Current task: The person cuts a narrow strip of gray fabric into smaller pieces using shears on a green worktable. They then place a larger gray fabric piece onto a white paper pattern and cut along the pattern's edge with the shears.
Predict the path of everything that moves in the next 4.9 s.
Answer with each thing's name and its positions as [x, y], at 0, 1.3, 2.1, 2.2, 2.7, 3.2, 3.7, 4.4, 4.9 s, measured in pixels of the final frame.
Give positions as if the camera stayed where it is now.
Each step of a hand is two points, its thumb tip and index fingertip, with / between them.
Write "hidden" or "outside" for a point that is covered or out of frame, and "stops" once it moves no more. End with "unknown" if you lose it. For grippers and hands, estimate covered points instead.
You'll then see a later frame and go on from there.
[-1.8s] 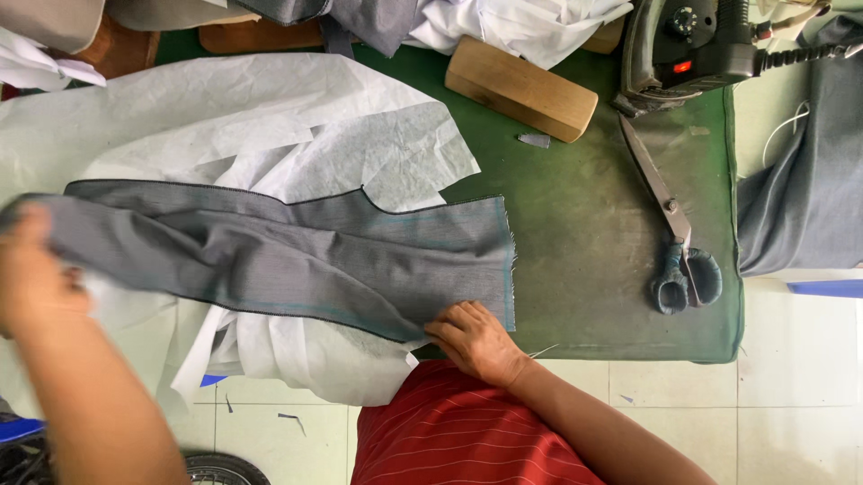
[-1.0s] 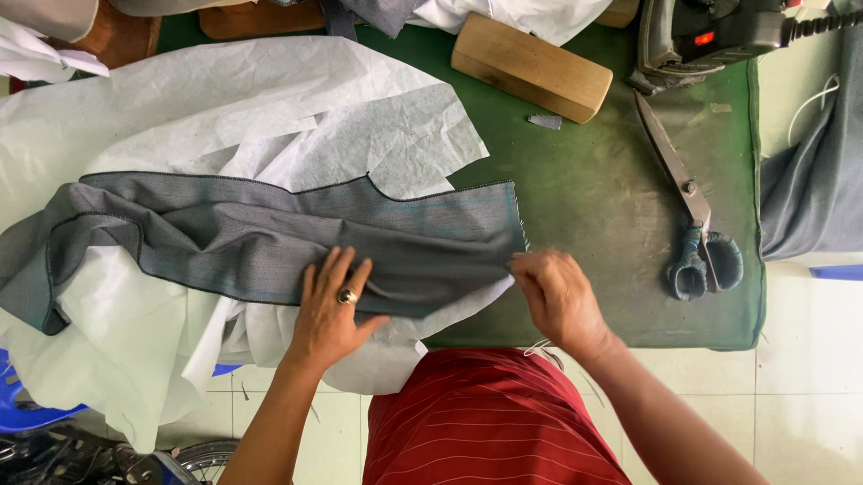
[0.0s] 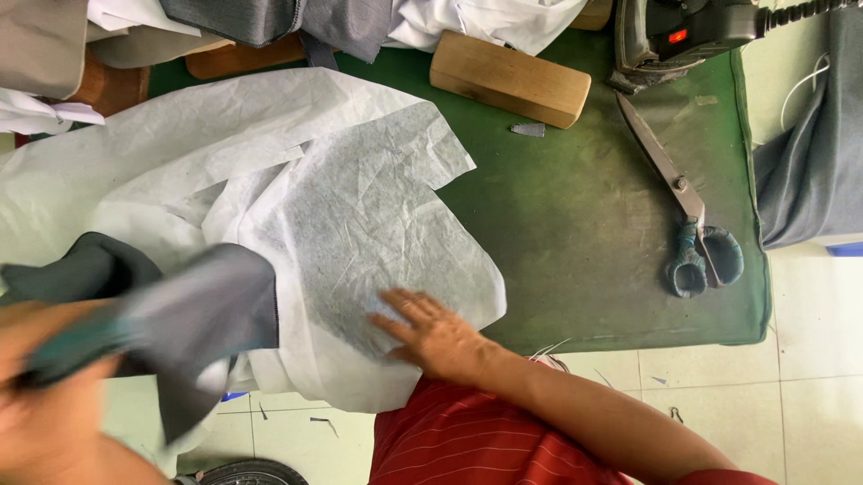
gray fabric piece: [182, 317] [235, 338] [340, 240] [337, 239] [322, 220] [310, 189] [323, 196] [333, 213] [338, 213]
large white pattern sheet: [270, 216] [229, 247] stops
left hand: [159, 303]/[151, 299] [116, 275]/[118, 249] [262, 195]/[218, 169] [256, 204]/[214, 188] [211, 153]/[192, 158] [200, 84]/[166, 51] [333, 263]/[299, 269] [259, 277]/[250, 282] [312, 292]/[249, 276]
right hand: [390, 359]/[372, 316] [406, 406]/[404, 371] [466, 316]/[482, 329] [467, 314]/[491, 328] [456, 312]/[473, 320] [425, 344]/[444, 346] [453, 311]/[471, 329] [469, 317]/[477, 333] [474, 319]/[478, 337]

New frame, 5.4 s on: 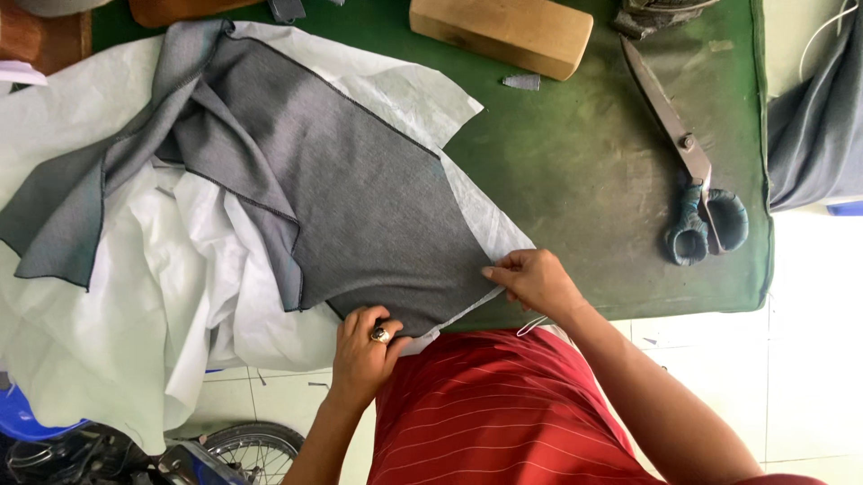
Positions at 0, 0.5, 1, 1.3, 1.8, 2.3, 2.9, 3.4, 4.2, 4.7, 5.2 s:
gray fabric piece: [317, 182] [314, 184] [332, 195] [341, 186] [339, 182] [347, 183] [297, 162] [285, 156] [292, 167] [297, 170] [289, 170]
left hand: [409, 338]/[397, 328] [423, 356]/[410, 354] [360, 132]/[371, 117] [352, 107]/[352, 102] [365, 99]/[364, 102] [371, 105]/[365, 110] [386, 139]/[391, 130] [398, 120]/[403, 84] [253, 94]/[202, 47] [287, 124]/[254, 78] [267, 95]/[253, 100]
right hand: [485, 270]/[496, 284] [490, 276]/[504, 286] [482, 267]/[494, 269] [484, 268]/[495, 269] [486, 267]/[496, 267] [486, 264]/[494, 264] [380, 222]/[402, 162] [387, 222]/[411, 161] [357, 191]/[372, 137] [351, 195]/[378, 129] [351, 194]/[377, 129]

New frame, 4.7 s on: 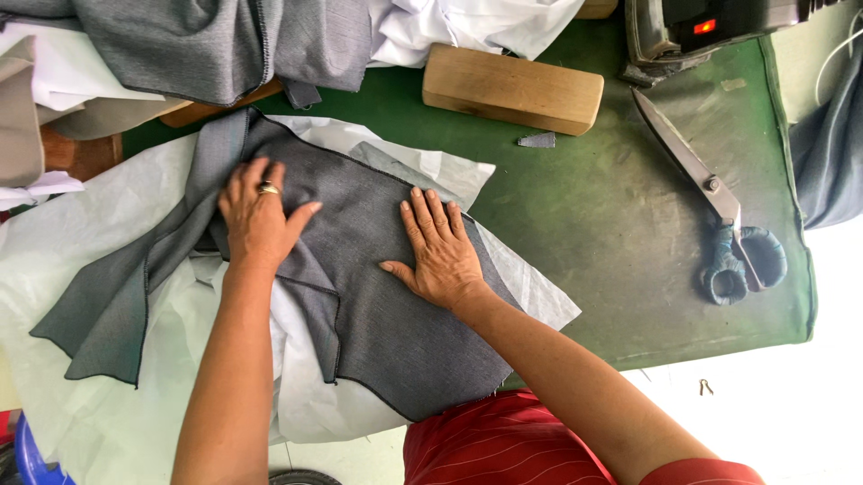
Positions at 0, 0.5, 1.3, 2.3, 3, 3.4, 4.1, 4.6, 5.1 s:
gray fabric piece: [324, 242] [317, 247] [332, 259] stops
white thread scrap: [573, 384] [573, 384] [573, 384] [573, 384] [686, 219] [758, 113] [722, 127] stops
left hand: [313, 205]/[279, 167] [294, 185]/[281, 192] [458, 281]/[430, 233] [504, 367]/[513, 341] [523, 329]/[498, 282] [523, 331]/[498, 286] [520, 333]/[494, 285] [512, 327]/[490, 292] [507, 341]/[502, 316]
right hand: [381, 269]/[402, 203] [381, 268]/[400, 203] [556, 267]/[560, 250] [575, 344]/[579, 331] [666, 293]/[661, 284] [763, 141]/[775, 124] [683, 297]/[723, 260] [704, 294]/[743, 260] [734, 290]/[754, 230]

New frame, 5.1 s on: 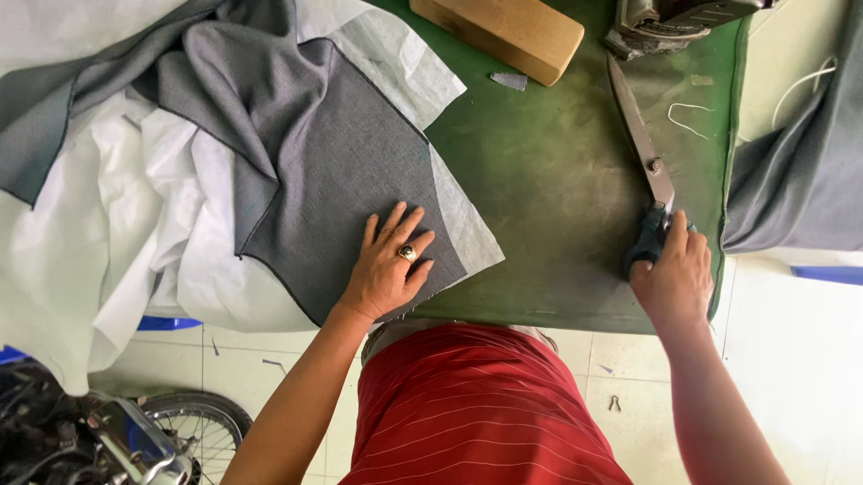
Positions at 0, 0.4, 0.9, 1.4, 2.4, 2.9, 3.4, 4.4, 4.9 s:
shears with blue handles: [657, 175] [647, 247] [530, 384] [515, 359] [502, 347] [483, 331] [470, 313] [452, 291] [448, 280]
left hand: [429, 260]/[431, 235] [434, 263]/[433, 222] [447, 268]/[449, 221] [445, 268]/[450, 220] [443, 264]/[440, 212] [441, 263]/[433, 210] [440, 262]/[430, 208] [415, 185]/[421, 138] [415, 186]/[420, 139]
right hand: [649, 267]/[681, 215] [617, 307]/[635, 297] [562, 471]/[565, 463] [533, 430]/[539, 428] [513, 422]/[519, 418] [487, 403]/[495, 406] [469, 387]/[473, 379] [452, 363]/[452, 354] [446, 348]/[453, 349]

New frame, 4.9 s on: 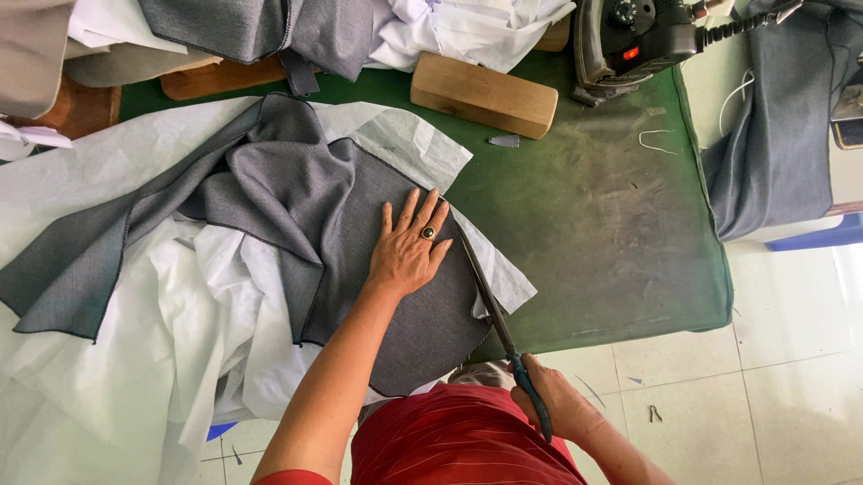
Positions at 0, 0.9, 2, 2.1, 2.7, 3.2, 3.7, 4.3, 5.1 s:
shears with blue handles: [498, 321] [487, 309] [482, 305] [480, 303] [517, 284] [526, 242] [521, 246] [522, 246] [597, 250]
left hand: [450, 243]/[446, 203] [450, 242]/[444, 202] [449, 243]/[445, 203] [449, 243]/[444, 203] [454, 243]/[441, 202] [438, 219]/[413, 187] [440, 219]/[417, 186] [441, 220]/[420, 187] [447, 196]/[427, 184]
right hand: [511, 385]/[518, 386] [494, 369]/[503, 370] [490, 367]/[491, 366] [488, 368]/[496, 369] [547, 341]/[538, 340] [580, 282]/[572, 284] [566, 286]/[555, 290] [569, 287]/[560, 292] [609, 303]/[624, 283]

